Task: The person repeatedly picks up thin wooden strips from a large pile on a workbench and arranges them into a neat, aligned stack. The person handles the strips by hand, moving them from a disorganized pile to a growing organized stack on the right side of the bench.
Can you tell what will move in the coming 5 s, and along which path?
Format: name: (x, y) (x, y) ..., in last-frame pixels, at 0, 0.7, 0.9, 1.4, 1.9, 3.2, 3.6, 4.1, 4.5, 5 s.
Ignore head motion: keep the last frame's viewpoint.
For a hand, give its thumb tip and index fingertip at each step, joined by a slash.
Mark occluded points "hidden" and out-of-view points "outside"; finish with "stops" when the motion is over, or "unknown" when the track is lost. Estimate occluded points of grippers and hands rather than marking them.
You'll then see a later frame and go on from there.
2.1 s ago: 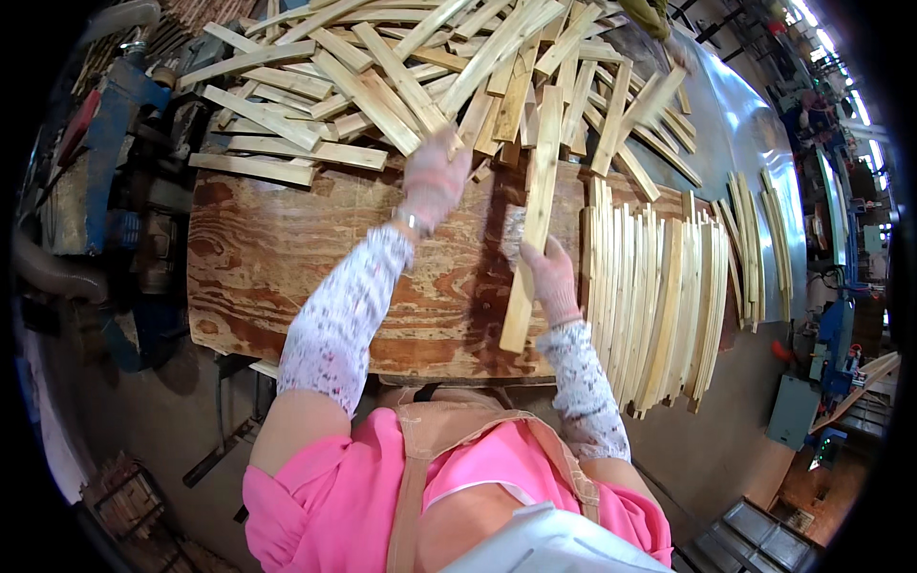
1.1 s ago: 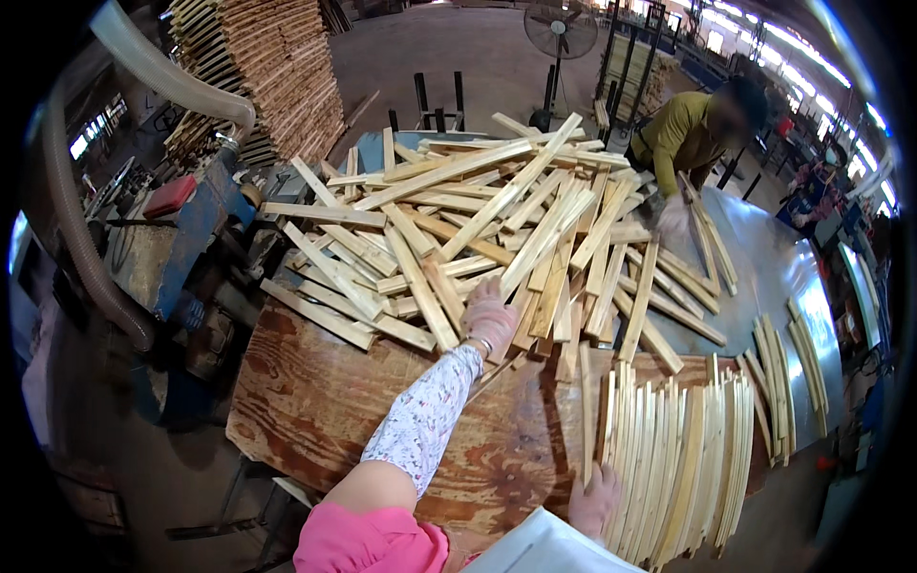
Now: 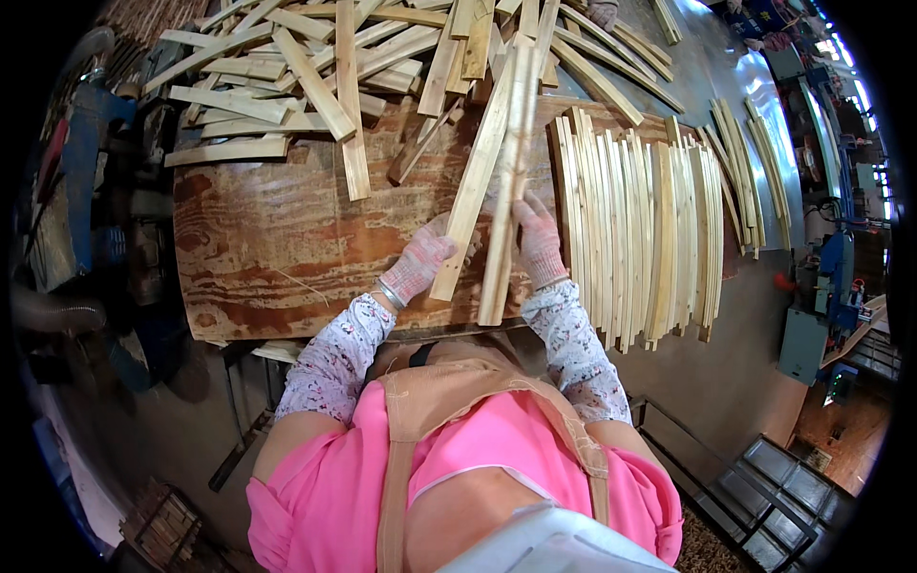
pale flat wooden strip: (477, 172) (512, 212) (527, 225) (550, 235) (562, 234) (562, 234) (562, 234) hidden hidden hidden
pale knotted wooden strip: (512, 179) (592, 258) (610, 263) (690, 232) (692, 218) hidden hidden hidden hidden hidden
long yellowish wooden strip: hidden hidden hidden hidden (480, 31) (644, 129) (672, 154) (649, 165) (363, 245) (187, 411)
short pale wooden strip: (312, 82) (312, 82) (312, 82) (312, 82) (312, 82) (311, 67) (349, 96) (519, 219) hidden hidden
left hand: (458, 251)/(468, 224) (473, 305)/(470, 272) (509, 322)/(500, 279) (557, 309)/(543, 284) (477, 88)/(454, 70) (333, 98)/(297, 97) (369, 189)/(334, 168) (507, 330)/(491, 313) (420, 302)/(405, 276) (258, 404)/(250, 413)
right hand: (516, 199)/(515, 186) (601, 258)/(582, 254) (617, 265)/(601, 261) (695, 258)/(700, 256) (695, 254)/(713, 243) (615, 252)/(653, 231) (622, 256)/(641, 258) (611, 225)/(603, 218) (530, 287)/(520, 272) (293, 391)/(262, 384)

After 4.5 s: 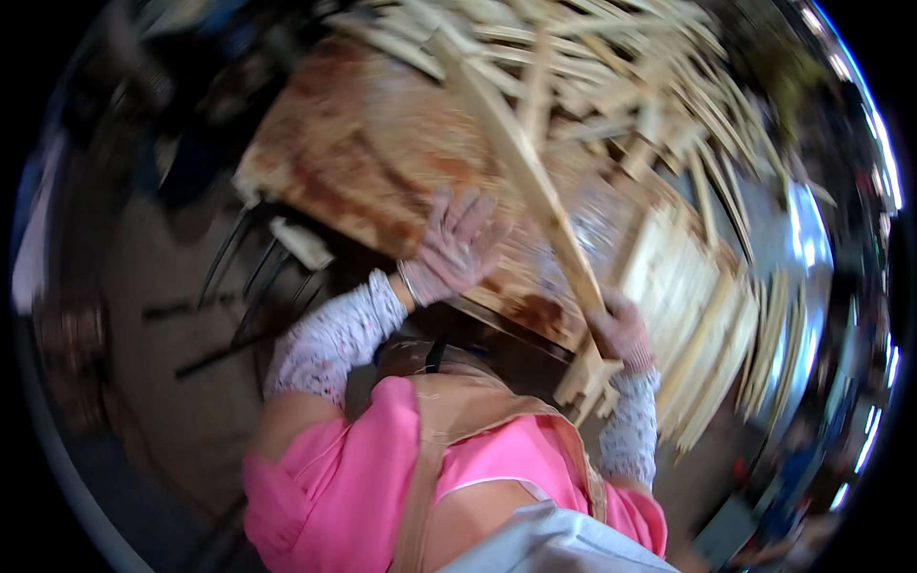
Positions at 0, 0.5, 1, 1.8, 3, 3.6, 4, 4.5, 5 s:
long yellowish wooden strip: (523, 165) (184, 224) (242, 206) (257, 211) hidden hidden hidden hidden hidden
tan wooden strip: (536, 86) (536, 86) (536, 86) (536, 86) (637, 232) (689, 236) (689, 236) (689, 236) hidden
dark-edged wooden strip: hidden hidden hidden hidden (629, 120) (717, 237) (766, 323) hidden hidden
reddish wooden strip: hidden hidden hidden hidden (608, 88) (608, 88) (608, 88) (622, 145) (570, 155)
golden tan wooden strip: hidden hidden hidden hidden (643, 89) (643, 89) (649, 90) (606, 198) (618, 254)
left hand: (494, 264)/(511, 227) (249, 272)/(233, 276) (286, 219)/(289, 226) (366, 281)/(357, 267) (549, 162)/(550, 133) (601, 250)/(609, 225) (598, 121)/(590, 76) (568, 233)/(574, 239) (527, 257)/(538, 254)
right hand: (590, 311)/(586, 295) (332, 255)/(313, 223) (381, 335)/(380, 311) (415, 322)/(414, 297) (592, 313)/(618, 295) (652, 265)/(670, 267) (762, 318)/(781, 327) (615, 190)/(603, 187) (595, 296)/(621, 285)

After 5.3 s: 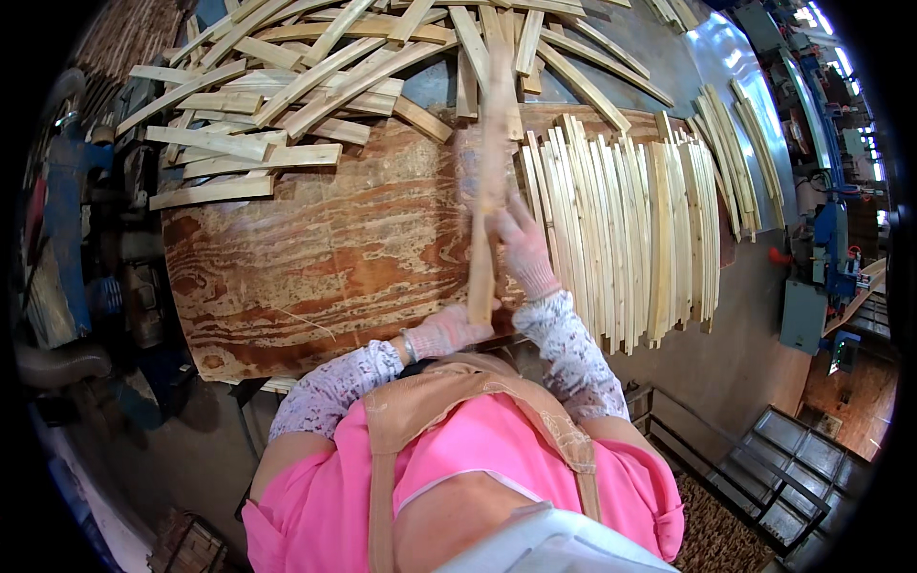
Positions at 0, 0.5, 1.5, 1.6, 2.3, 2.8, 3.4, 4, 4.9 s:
reddish wooden strip: (487, 201) (533, 229) (532, 258) (532, 258) hidden hidden hidden hidden hidden
light tan wooden strip: (504, 72) (502, 67) (693, 202) (690, 200) hidden hidden hidden hidden hidden
whitish wooden strip: (470, 46) (470, 46) (470, 46) (470, 46) (460, 162) (503, 251) (522, 202) hidden hidden
long pinkish wooden strip: (351, 86) (351, 86) (351, 86) (351, 86) (351, 86) (390, 168) (405, 188) (513, 217) hidden
tan wooden strip: hidden hidden hidden hidden (481, 100) (457, 202) (457, 202) (459, 197) (523, 243)
yellowish wooden strip: hidden hidden hidden hidden (421, 124) (421, 124) (421, 124) (421, 124) (383, 106)
left hand: (488, 327)/(493, 306) (501, 124)/(488, 128) (440, 75)/(421, 75) (443, 67)/(422, 68) (460, 247)/(449, 233) (359, 157)/(372, 138) (408, 198)/(416, 197) (460, 240)/(443, 206) (420, 128)/(384, 114)
right hand: (498, 218)/(511, 198) (538, 282)/(552, 263) (692, 238)/(702, 233) (693, 240)/(702, 235) (470, 190)/(489, 151) (514, 256)/(511, 225) (509, 250)/(526, 222) (528, 272)/(540, 257) (528, 264)/(512, 266)

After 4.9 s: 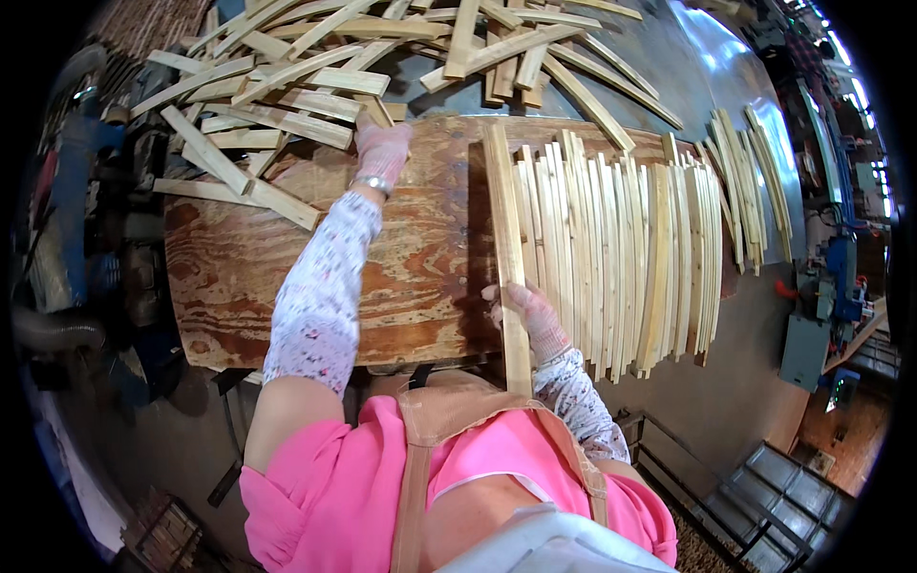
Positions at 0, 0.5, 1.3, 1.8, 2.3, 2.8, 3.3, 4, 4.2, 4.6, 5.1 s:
tan wooden strip: (507, 258) (454, 218) (722, 183) hidden hidden hidden hidden hidden hidden hidden hidden
yellowish wooden strip: (377, 112) (474, 209) (729, 177) hidden hidden hidden hidden hidden hidden hidden hidden
pale flat wooden strip: (463, 36) (463, 36) (463, 36) (466, 1) (373, 168) (380, 192) (481, 245) (431, 215) (450, 230) (453, 228) (445, 255)
light tan wooden strip: (494, 54) (494, 54) (494, 54) (494, 54) (465, 141) (499, 219) (492, 252) hidden hidden hidden hidden
bundle of aligned wooden strips: (587, 251) (587, 251) (587, 251) (587, 251) (587, 251) (587, 251) (587, 251) (537, 270) (540, 264) (535, 255) (532, 265)
left hand: (411, 135)/(378, 120) (496, 351)/(462, 287) (483, 247)/(462, 210) (474, 79)/(470, 52) (395, 250)/(414, 222) (395, 296)/(395, 265) (499, 350)/(472, 294) (446, 232)/(429, 216) (454, 207)/(434, 188) (476, 212)/(461, 190) (473, 245)/(455, 224)
right hand: (510, 281)/(495, 281) (465, 257)/(450, 252) (720, 205)/(742, 190) (514, 223)/(521, 191) (456, 139)/(438, 146) (503, 282)/(523, 253) (584, 325)/(604, 316) (582, 360)/(584, 359) (613, 303)/(625, 298) (595, 233)/(621, 234) (589, 250)/(596, 227)

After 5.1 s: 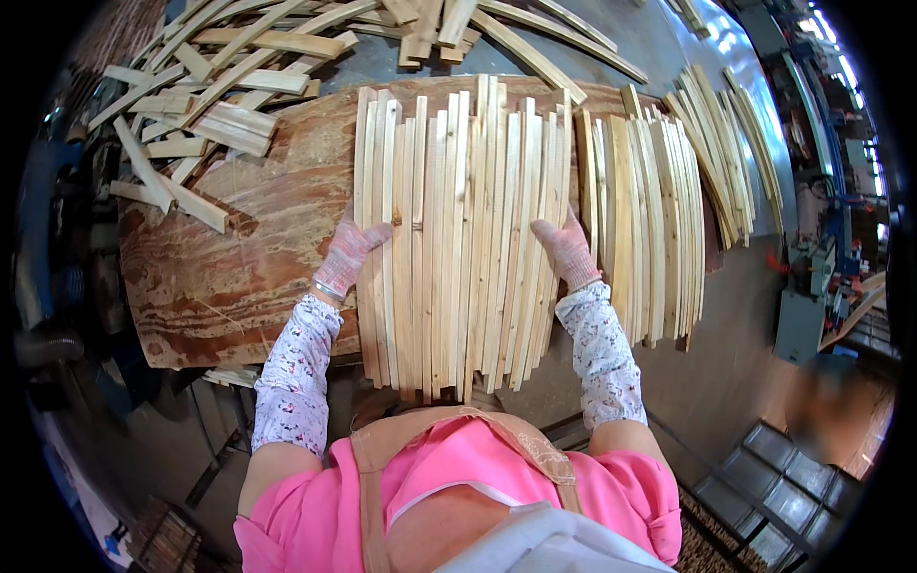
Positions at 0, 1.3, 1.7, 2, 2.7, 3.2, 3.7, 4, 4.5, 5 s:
pale flat wooden strip: (362, 236) (292, 251) (328, 272) (330, 269) hidden hidden hidden hidden hidden hidden
bundle of aligned wooden strips: (458, 241) (416, 249) (421, 279) (417, 270) stops
whitish wooden strip: hidden hidden hidden (508, 260) (509, 281) (432, 171) (379, 200) (377, 225) (375, 276) (375, 276)
pale narrow wooden strip: hidden hidden hidden hidden hidden hidden hidden (463, 265) (524, 271) (539, 287)
light tan wooden strip: hidden hidden hidden hidden hidden hidden hidden hidden (443, 275) (328, 137)
left hand: (389, 222)/(377, 202) (323, 270)/(319, 244) (319, 288)/(316, 257) (354, 301)/(323, 273) (346, 307)/(313, 285) (461, 289)/(407, 246) (424, 204)/(403, 171) (428, 161)/(411, 126) (435, 182)/(427, 174) (132, 234)/(144, 221)
right hand: (532, 221)/(544, 195) (544, 275)/(546, 244) (536, 276)/(529, 246) (512, 191)/(525, 162) (505, 186)/(516, 153) (458, 101)/(463, 80) (451, 173)/(457, 147) (457, 305)/(476, 253) (529, 238)/(511, 222) (549, 246)/(530, 229)

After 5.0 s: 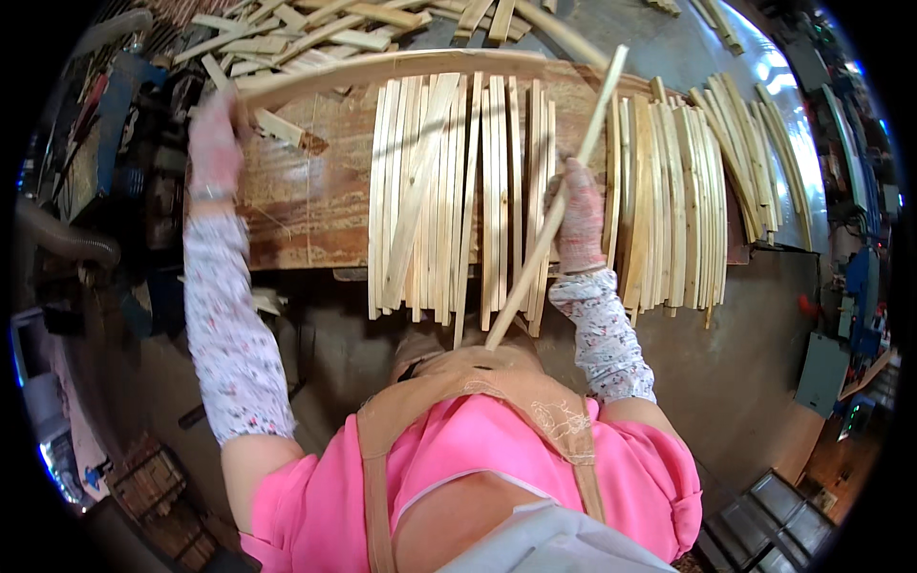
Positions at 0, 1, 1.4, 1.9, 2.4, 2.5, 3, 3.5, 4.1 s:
pale narrow wooden strip: (562, 201) (483, 237) (545, 254) (577, 251) (576, 288) (580, 306) (737, 196) (714, 197) (704, 203)
light tan wooden strip: (408, 64) (471, 217) (529, 235) (566, 240) (570, 279) (577, 297) (730, 191) (707, 196) (696, 204)
left hand: (239, 96)/(250, 93) (379, 327)/(390, 296) (437, 323)/(452, 293) (492, 359)/(499, 301) (460, 351)/(473, 310) (454, 338)/(476, 301) (659, 253)/(640, 217) (698, 257)/(687, 219) (638, 222)/(603, 208)
right hand: (569, 159)/(556, 154) (513, 202)/(488, 194) (583, 236)/(559, 212) (607, 238)/(581, 219) (593, 281)/(634, 257) (591, 318)/(609, 276) (723, 237)/(731, 241) (703, 224)/(716, 227) (721, 225)/(705, 230)

